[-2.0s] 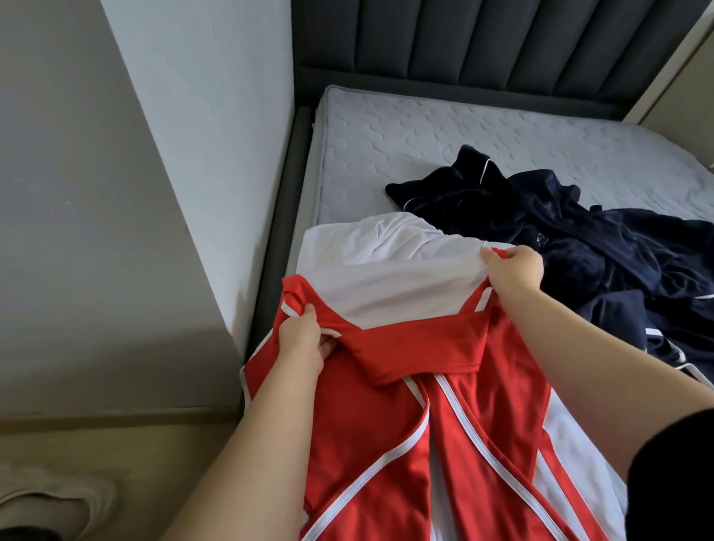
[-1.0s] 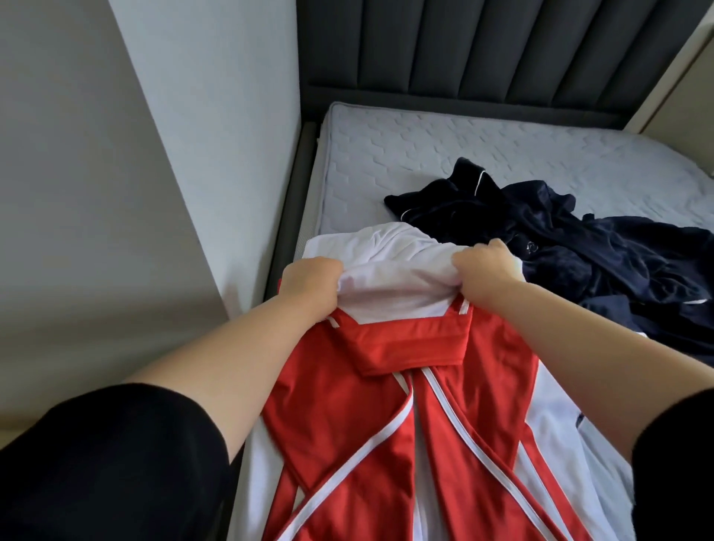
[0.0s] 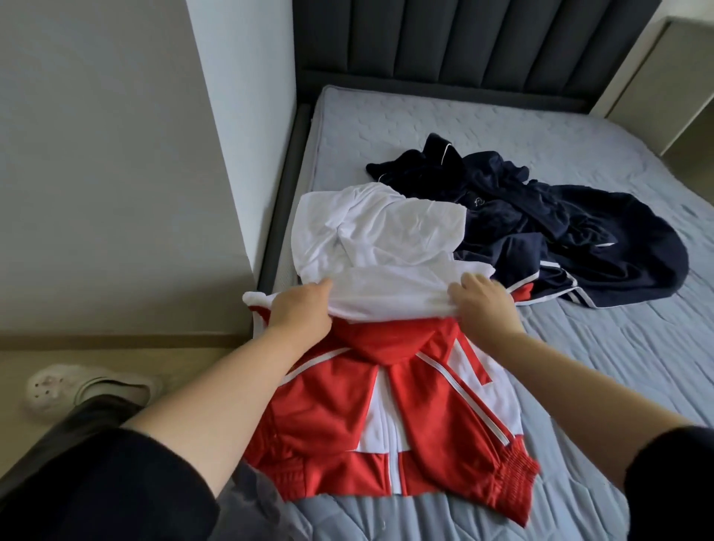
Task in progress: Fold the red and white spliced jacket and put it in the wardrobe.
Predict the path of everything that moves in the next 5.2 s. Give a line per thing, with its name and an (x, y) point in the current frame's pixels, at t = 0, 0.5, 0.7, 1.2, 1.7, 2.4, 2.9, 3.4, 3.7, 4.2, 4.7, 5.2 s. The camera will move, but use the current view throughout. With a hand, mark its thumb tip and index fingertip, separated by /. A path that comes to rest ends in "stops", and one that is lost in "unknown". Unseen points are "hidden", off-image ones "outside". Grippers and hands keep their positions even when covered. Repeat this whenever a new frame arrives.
red and white jacket: (390, 385) (381, 298) (380, 286) (375, 330) (371, 350) (375, 340) (367, 347) (371, 347) (374, 349) (372, 347) (375, 348) (370, 347)
left hand: (316, 305)/(326, 294) (320, 203)/(319, 190) (312, 170)/(319, 161) (298, 361)/(318, 353) (309, 414)/(316, 405) (309, 391)/(316, 392) (254, 322)/(262, 325) (258, 342)/(256, 330) (256, 348)/(260, 331) (273, 327)/(276, 316) (249, 319)/(259, 323) (262, 344)/(249, 361)
right hand: (470, 315)/(463, 304) (455, 185)/(450, 173) (462, 167)/(457, 150) (467, 365)/(462, 352) (458, 430)/(448, 404) (468, 394)/(453, 381) (387, 360)/(386, 330) (355, 341)/(359, 321) (355, 341)/(360, 319) (349, 340)/(359, 319) (353, 341)/(359, 315) (355, 341)/(363, 310)

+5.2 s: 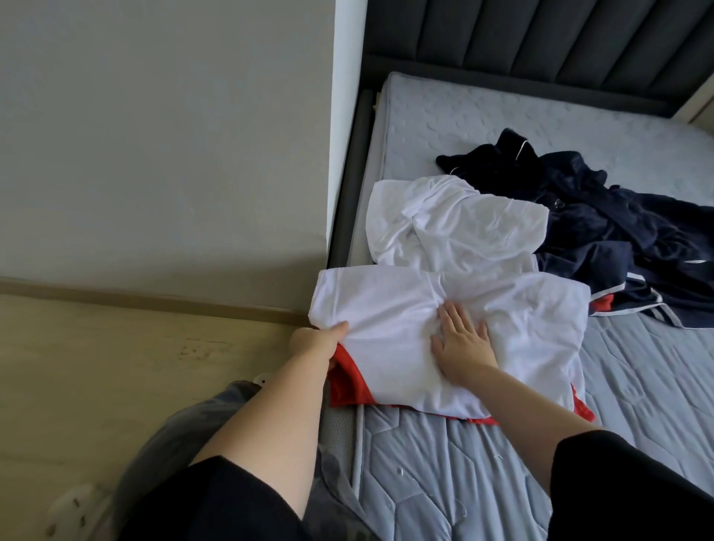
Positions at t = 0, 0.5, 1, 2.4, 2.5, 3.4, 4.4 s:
red and white jacket: (452, 340) (445, 339) (442, 339) (392, 339) (404, 338) (426, 353) (423, 356)
left hand: (349, 325)/(331, 339) (405, 319)/(405, 287) (363, 310)/(343, 283) (307, 283)/(309, 293) (340, 290)/(345, 297) (429, 342)/(419, 311) (391, 303)/(382, 272)
right hand: (435, 332)/(442, 302) (441, 318)/(449, 289) (454, 291)/(472, 266) (349, 305)/(324, 313) (376, 301)/(338, 315) (471, 374)/(464, 364) (454, 329)/(461, 302)

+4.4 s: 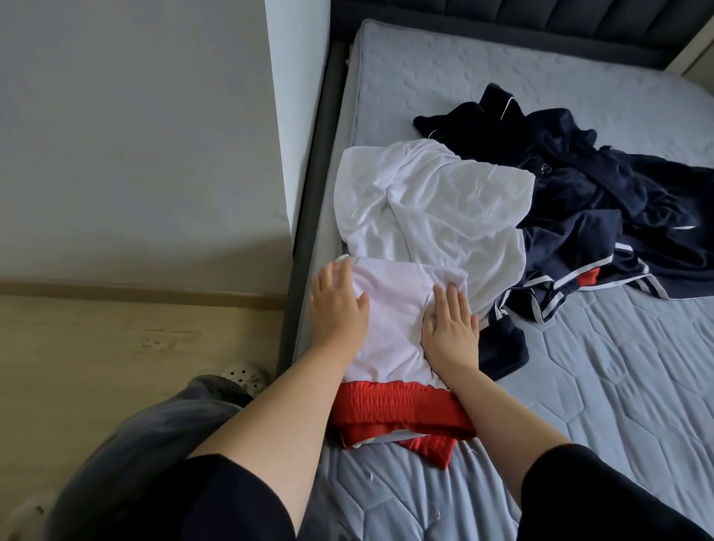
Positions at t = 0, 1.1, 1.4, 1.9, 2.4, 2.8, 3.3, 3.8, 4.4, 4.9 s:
red and white jacket: (396, 346) (412, 297) (418, 206) (384, 313) (388, 316) (391, 318) (380, 318) (368, 320) (371, 308) (375, 316)
left hand: (360, 291)/(348, 256) (370, 295)/(356, 266) (281, 272)/(310, 266) (316, 315)/(303, 309) (323, 256)/(321, 279) (315, 239)/(315, 248) (361, 262)/(361, 237) (330, 294)/(293, 296) (318, 313)/(315, 322) (298, 333)/(291, 289)
right hand: (431, 314)/(438, 283) (431, 239)/(431, 245) (387, 206)/(384, 198) (367, 369)/(365, 342) (454, 258)/(454, 290) (452, 256)/(450, 278) (425, 245)/(430, 224) (402, 300)/(409, 267) (370, 326)/(372, 294) (394, 373)/(377, 339)

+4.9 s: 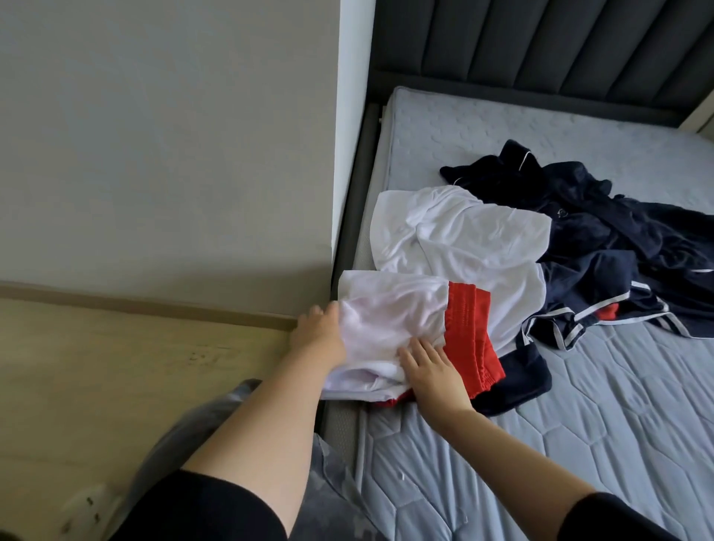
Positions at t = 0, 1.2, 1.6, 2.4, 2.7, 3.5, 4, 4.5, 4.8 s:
red and white jacket: (407, 332) (413, 309) (358, 316) outside outside hidden hidden hidden hidden
left hand: (341, 342)/(335, 305) (351, 301)/(362, 292) (276, 241)/(282, 225) outside outside unknown
right hand: (423, 386)/(408, 354) (435, 332)/(429, 320) (377, 225)/(364, 224) outside outside unknown

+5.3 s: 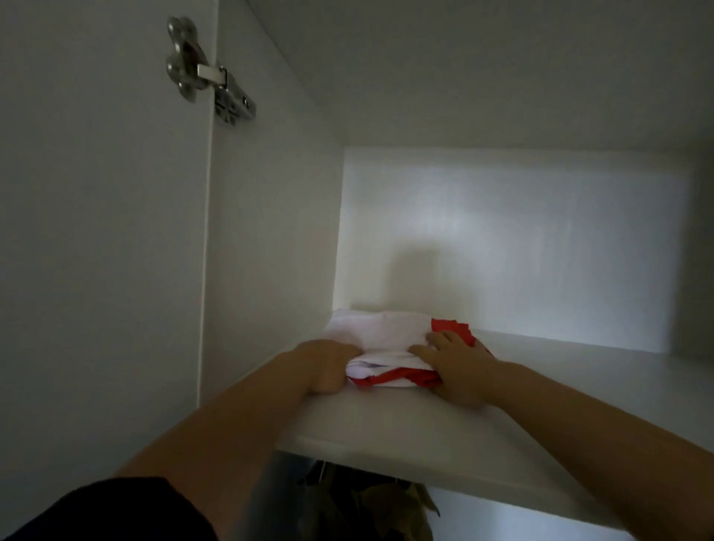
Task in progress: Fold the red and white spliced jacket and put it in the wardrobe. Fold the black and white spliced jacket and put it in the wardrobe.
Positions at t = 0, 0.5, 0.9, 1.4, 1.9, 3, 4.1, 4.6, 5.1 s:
red and white jacket: (393, 344) (368, 324) (365, 316) (372, 318) (408, 362) hidden hidden hidden hidden
left hand: (350, 372)/(362, 347) (330, 359)/(326, 328) (330, 360)/(329, 334) (330, 362)/(326, 336) (425, 483)/(419, 401) unknown
right hand: (423, 381)/(408, 344) (384, 349)/(393, 316) (378, 336)/(393, 315) (371, 343)/(379, 316) (481, 436)/(494, 390) unknown

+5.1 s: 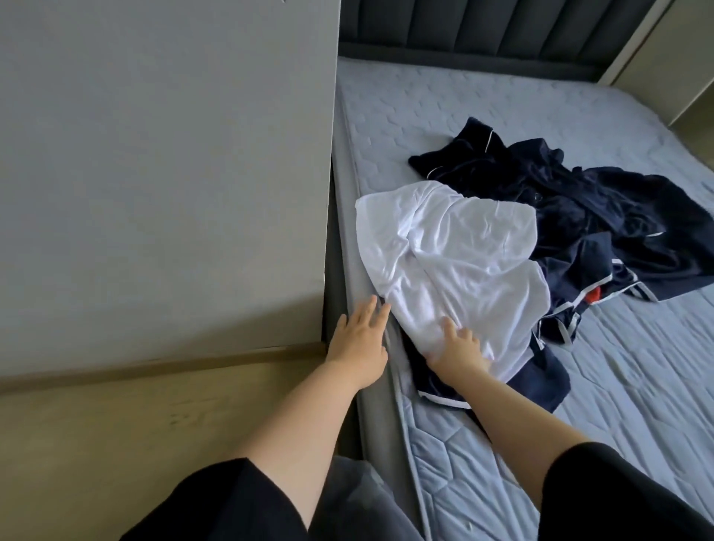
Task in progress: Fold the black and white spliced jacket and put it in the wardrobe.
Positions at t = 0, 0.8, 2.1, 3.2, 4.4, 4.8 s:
black and white jacket: (460, 279) (463, 278) (297, 296) hidden outside outside
left hand: (380, 339)/(385, 297) (448, 409)/(444, 359) unknown
right hand: (430, 357)/(446, 318) (467, 388)/(474, 396) unknown

